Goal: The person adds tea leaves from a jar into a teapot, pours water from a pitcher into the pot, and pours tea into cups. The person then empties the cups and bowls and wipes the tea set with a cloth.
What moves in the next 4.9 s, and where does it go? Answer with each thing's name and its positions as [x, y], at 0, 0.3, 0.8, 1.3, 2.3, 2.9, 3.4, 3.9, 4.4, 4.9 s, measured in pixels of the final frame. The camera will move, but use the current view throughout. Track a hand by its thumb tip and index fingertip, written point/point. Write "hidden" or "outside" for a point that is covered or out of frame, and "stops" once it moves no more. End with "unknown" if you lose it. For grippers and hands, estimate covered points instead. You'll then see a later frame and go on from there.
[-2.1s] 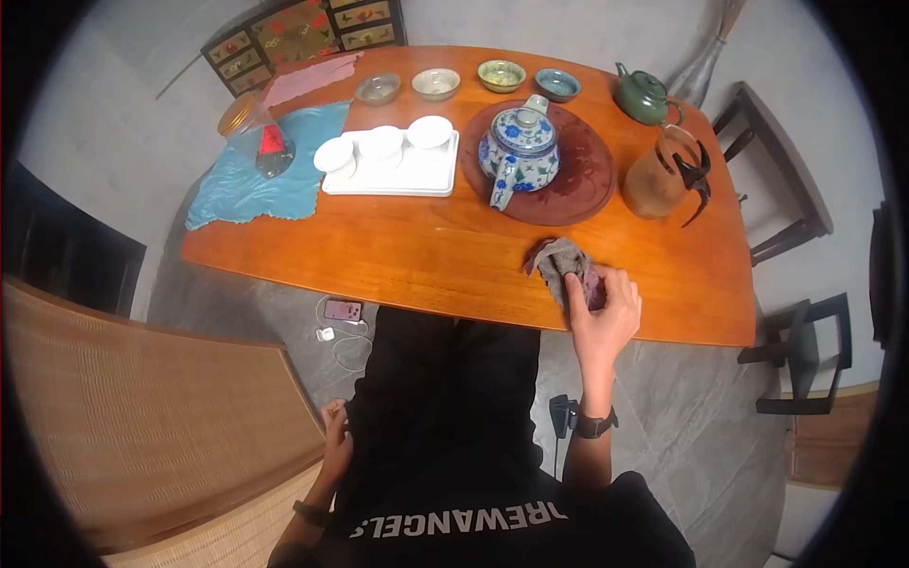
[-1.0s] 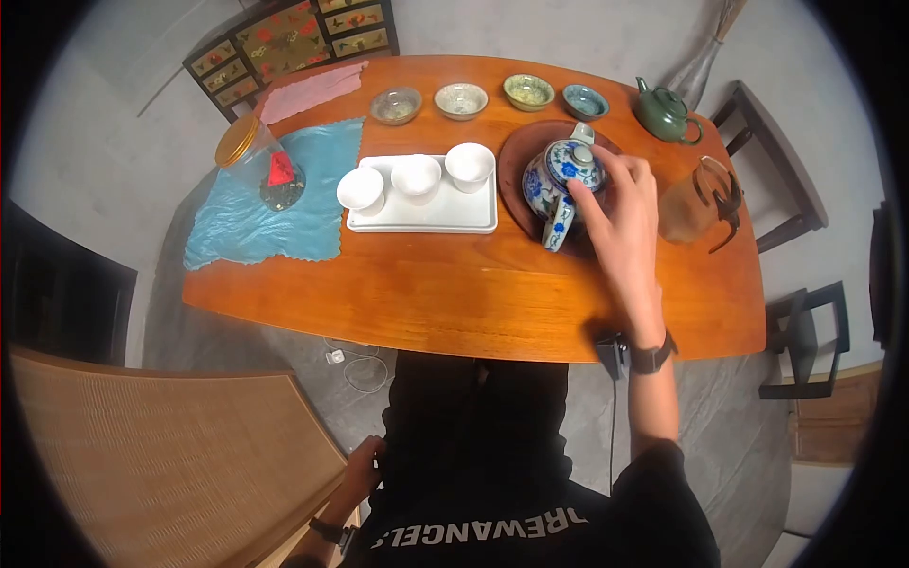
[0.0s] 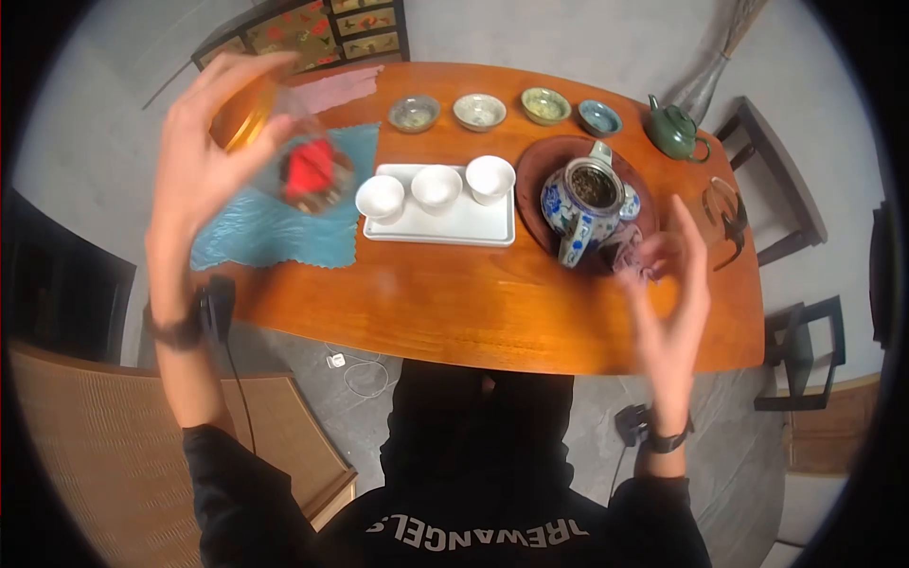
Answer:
clear tea jar with red label: [295, 159] [478, 356] [627, 347] [614, 303] [557, 286] [317, 203] [295, 180] [289, 175] stops
gold jar lid: [244, 116] [427, 359] [422, 311] [420, 313] [415, 311] [276, 174] [272, 143] [262, 142] stops
glass pitcher with black handle: [719, 220] [719, 220] [719, 220] [719, 220] [719, 220] [719, 220] [719, 220] [707, 222] [672, 188] [661, 169]
left hand: [284, 124]/[291, 59] [498, 382]/[517, 282] [448, 312]/[448, 273] [441, 311]/[448, 274] [427, 341]/[428, 249] [307, 198]/[308, 112] [300, 149]/[284, 100] [380, 262]/[357, 213] [440, 309]/[429, 313] [438, 308]/[427, 310]
right hand: [621, 274]/[670, 200] [460, 398]/[520, 271] [577, 342]/[638, 259] [584, 315]/[650, 260] [553, 329]/[591, 228] [620, 318]/[671, 265] [750, 270]/[762, 262] [754, 219]/[746, 234] [695, 157]/[700, 169] [669, 146]/[689, 141]

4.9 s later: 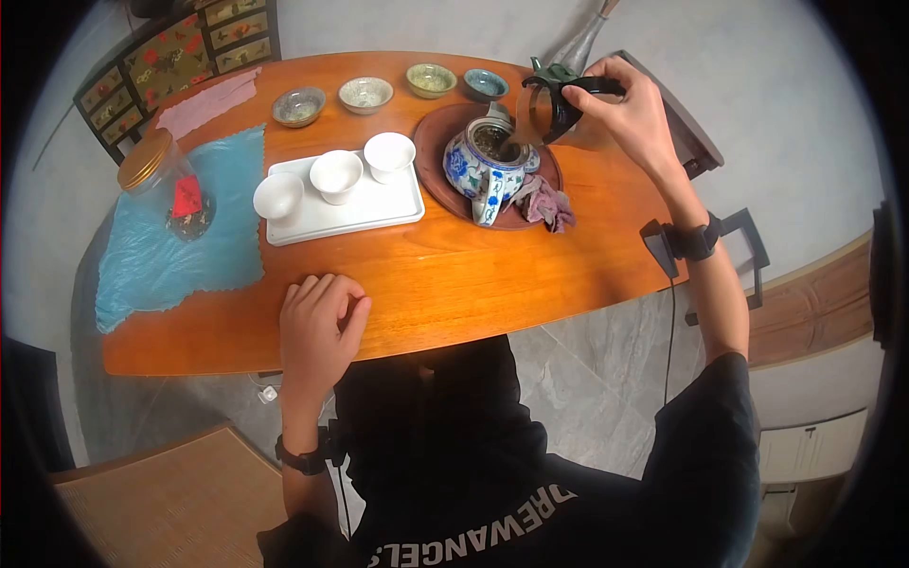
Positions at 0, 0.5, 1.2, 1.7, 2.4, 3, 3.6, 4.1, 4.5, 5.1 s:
blue-and-white teapot lid: [531, 160] [531, 160] [531, 160] [531, 160] [514, 136] [509, 138] [513, 142] [483, 131] [457, 125] [442, 112]
blue-and-white teapot: [486, 165] [486, 165] [486, 165] [486, 165] [486, 165] [484, 162] [487, 173] [486, 169] [481, 156] [479, 137]
glass pitcher with black handle: [562, 115] [563, 120] [615, 173] [624, 174] stops
right hand: [571, 92]/[588, 87] [581, 90]/[587, 99] [657, 177]/[649, 185] [575, 178]/[570, 162] [526, 129]/[518, 113] [493, 202]/[513, 147] [537, 164]/[539, 146] [520, 137]/[514, 122] [491, 118]/[479, 104] [475, 103]/[462, 87]

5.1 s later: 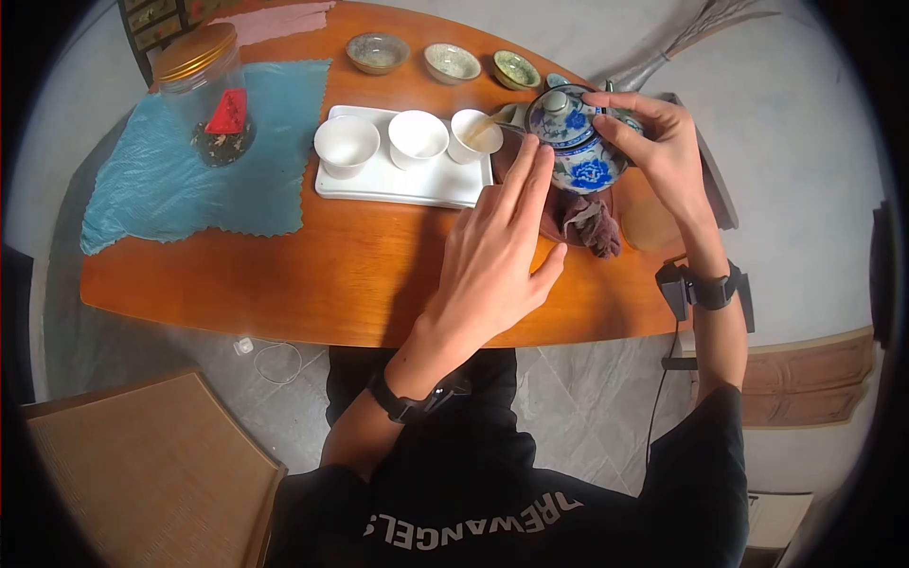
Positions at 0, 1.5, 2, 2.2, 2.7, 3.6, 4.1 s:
blue-and-white teapot lid: [561, 115] [525, 103] [449, 86] [430, 89] [496, 53] [440, 10] [520, 22]
blue-and-white teapot: [575, 149] [545, 146] [491, 121] [483, 116] [513, 112] [474, 39] [538, 55]
right hand: [600, 120]/[586, 98] [574, 109]/[564, 84] [501, 76]/[481, 57] [481, 72]/[459, 53] [563, 63]/[543, 38] outside [550, 11]/[541, 6]

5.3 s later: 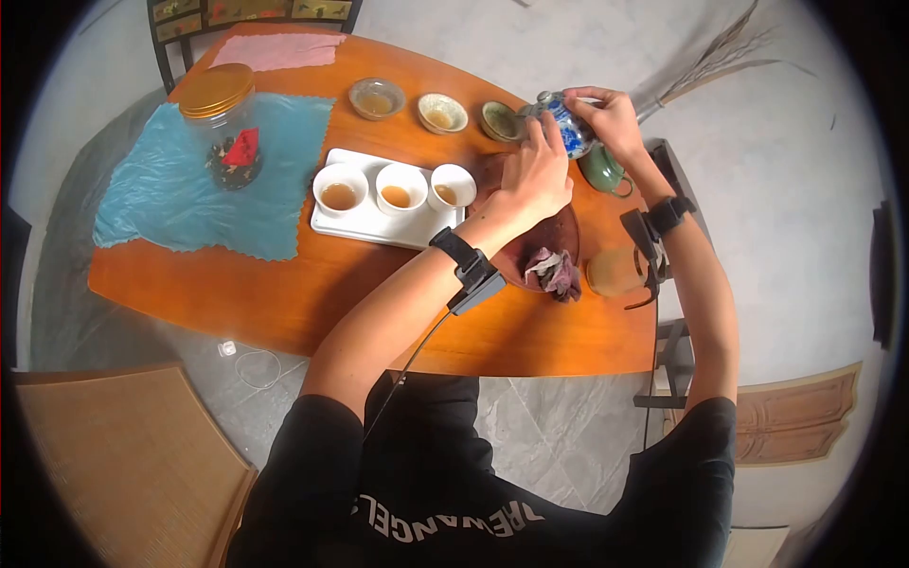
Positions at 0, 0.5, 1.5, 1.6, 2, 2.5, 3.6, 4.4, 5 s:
blue-and-white teapot lid: [550, 106] [553, 106] [561, 126] [560, 125] [556, 125] [558, 126] [554, 181] [554, 201] [554, 201]
blue-and-white teapot: [567, 129] [567, 129] [584, 137] [584, 137] [581, 136] [581, 141] [539, 206] [543, 223] [543, 223]
white teacup: [339, 192] [339, 192] [339, 192] [339, 192] [339, 192] [339, 192] [339, 192] [349, 173] [393, 174]
left hand: [562, 178]/[540, 113] [556, 172]/[540, 111] [591, 182]/[555, 129] [594, 180]/[554, 127] [593, 180]/[550, 129] [592, 177]/[550, 129] [515, 194]/[531, 177] [355, 201]/[343, 151] [372, 187]/[403, 148]
right hand: [568, 98]/[564, 94] [573, 102]/[572, 97] [573, 114]/[568, 109] [572, 112]/[567, 108] [568, 115]/[566, 109] [569, 115]/[567, 107] [564, 199]/[556, 185] [550, 247]/[574, 216] [444, 201]/[464, 170]

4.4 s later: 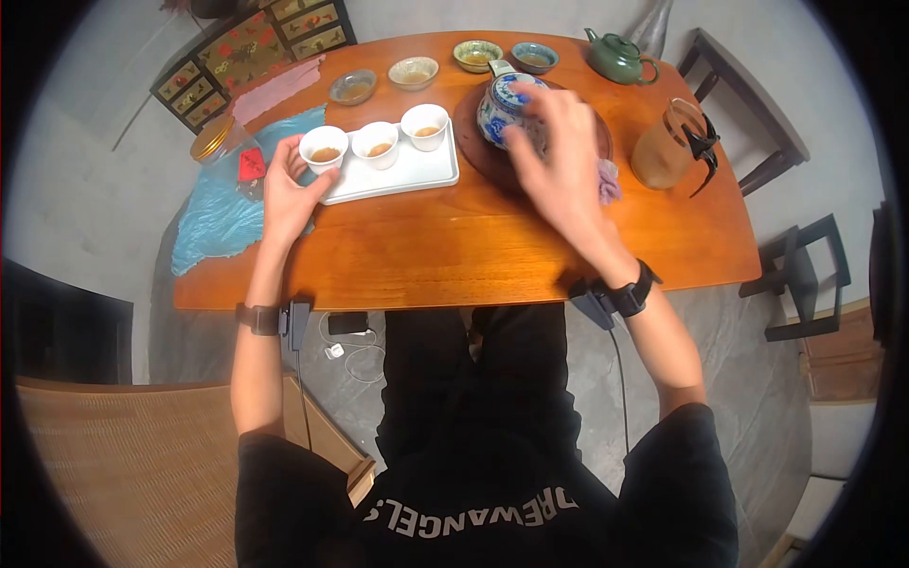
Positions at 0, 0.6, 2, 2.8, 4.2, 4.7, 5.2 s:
white teacup: [324, 151] [345, 134] [324, 154] [330, 162] [331, 145] stops
white teacup: [375, 145] [375, 145] [375, 145] [375, 145] [731, 115] [731, 107] hidden
white teacup: [425, 126] [418, 125] [364, 126] [413, 131] [426, 126] stops
left hand: [337, 169]/[316, 137] [337, 152]/[343, 111] [333, 174]/[312, 137] [344, 180]/[324, 145] [338, 162]/[324, 134] [335, 163]/[318, 132] [333, 165]/[317, 130]
right hand: [515, 133]/[517, 89] [423, 140]/[431, 107] [374, 138]/[331, 137] [396, 161]/[388, 106] [722, 124]/[727, 88] [740, 129]/[727, 71] [731, 118]/[698, 83]

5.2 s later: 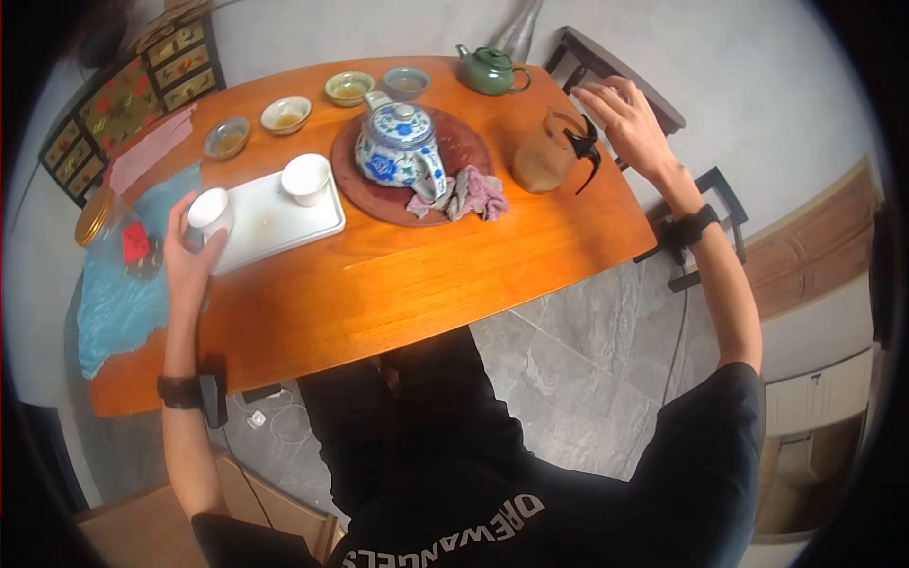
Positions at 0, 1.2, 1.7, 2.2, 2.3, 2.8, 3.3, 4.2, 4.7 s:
white teacup: hidden [246, 215] [249, 201] [260, 198] stops
gray tea bowl: [226, 138] [226, 138] [226, 138] [226, 138] [233, 130] [236, 111] [272, 103] [267, 79] [236, 131]
blue tea bowl: [405, 82] [405, 82] [405, 82] [405, 82] [399, 76] [384, 55] [343, 59] [403, 85] [405, 86]
left hand: [218, 231]/[196, 194] [227, 236]/[200, 190] [200, 230]/[192, 189] [243, 125]/[232, 84] [244, 149]/[228, 105] [239, 130]/[225, 94] [258, 130]/[269, 80] [256, 105]/[270, 50] [245, 151]/[227, 113]
right hand: [612, 114]/[579, 87] [255, 237]/[240, 190] [252, 220]/[247, 172] [382, 89]/[397, 52] [384, 101]/[400, 60] [386, 75]/[382, 33] [365, 69]/[331, 66] [376, 95]/[372, 55] [349, 101]/[341, 68]

